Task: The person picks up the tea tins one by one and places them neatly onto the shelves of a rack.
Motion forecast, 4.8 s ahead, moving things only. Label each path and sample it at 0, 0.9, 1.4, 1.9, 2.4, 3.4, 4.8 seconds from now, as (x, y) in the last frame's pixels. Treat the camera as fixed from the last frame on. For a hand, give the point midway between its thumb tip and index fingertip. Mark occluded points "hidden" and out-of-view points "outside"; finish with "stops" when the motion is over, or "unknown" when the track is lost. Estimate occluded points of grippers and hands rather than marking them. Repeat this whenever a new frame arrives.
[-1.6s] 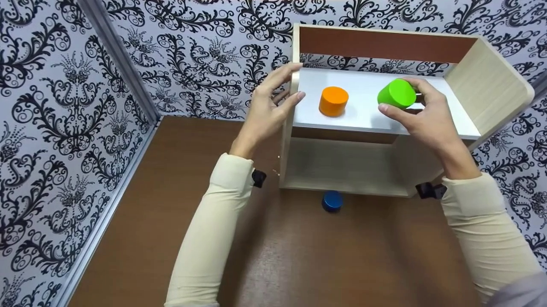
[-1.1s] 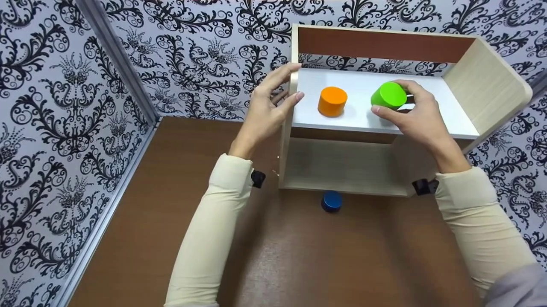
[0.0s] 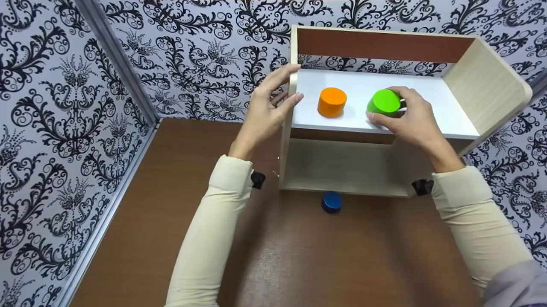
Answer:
right hand: (379, 106) (377, 103) (377, 102) (378, 102) (382, 101) (400, 111) (384, 154)

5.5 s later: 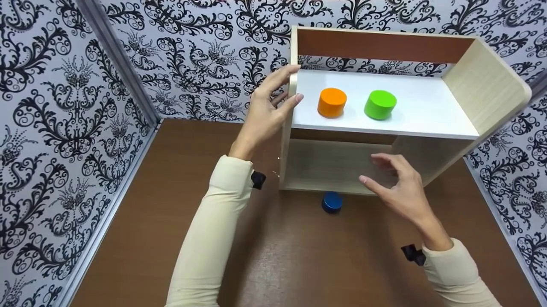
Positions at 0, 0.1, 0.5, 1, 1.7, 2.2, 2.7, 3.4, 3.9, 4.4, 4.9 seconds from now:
right hand: (368, 171) (366, 173) (358, 183) (351, 192) (345, 201) (343, 206) (342, 208) (337, 204) (331, 203) stops

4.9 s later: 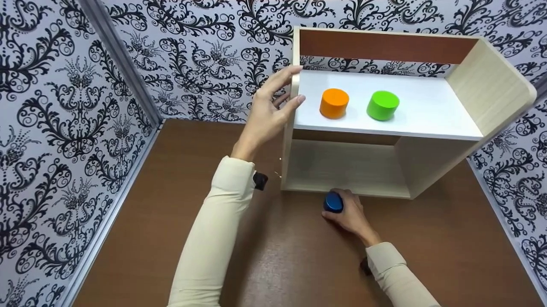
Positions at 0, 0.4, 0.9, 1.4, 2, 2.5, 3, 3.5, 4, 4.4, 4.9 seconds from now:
blue tea tin: (333, 203) (333, 203) (336, 205) (341, 203) (345, 202) (346, 199) (348, 197) (354, 193) (362, 187) (373, 179) (384, 172)
right hand: (328, 204) (329, 205) (331, 205) (336, 203) (339, 203) (338, 200) (340, 198) (344, 194) (351, 187) (362, 179) (372, 171)

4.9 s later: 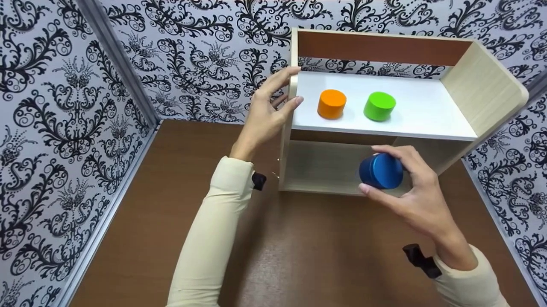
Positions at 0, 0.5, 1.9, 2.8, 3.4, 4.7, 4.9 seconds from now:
blue tea tin: (381, 171) (397, 157) (430, 120) (439, 107) (438, 104) (429, 109) (429, 109)
right hand: (369, 171) (385, 157) (419, 118) (428, 104) (430, 101) (425, 107) (424, 105)

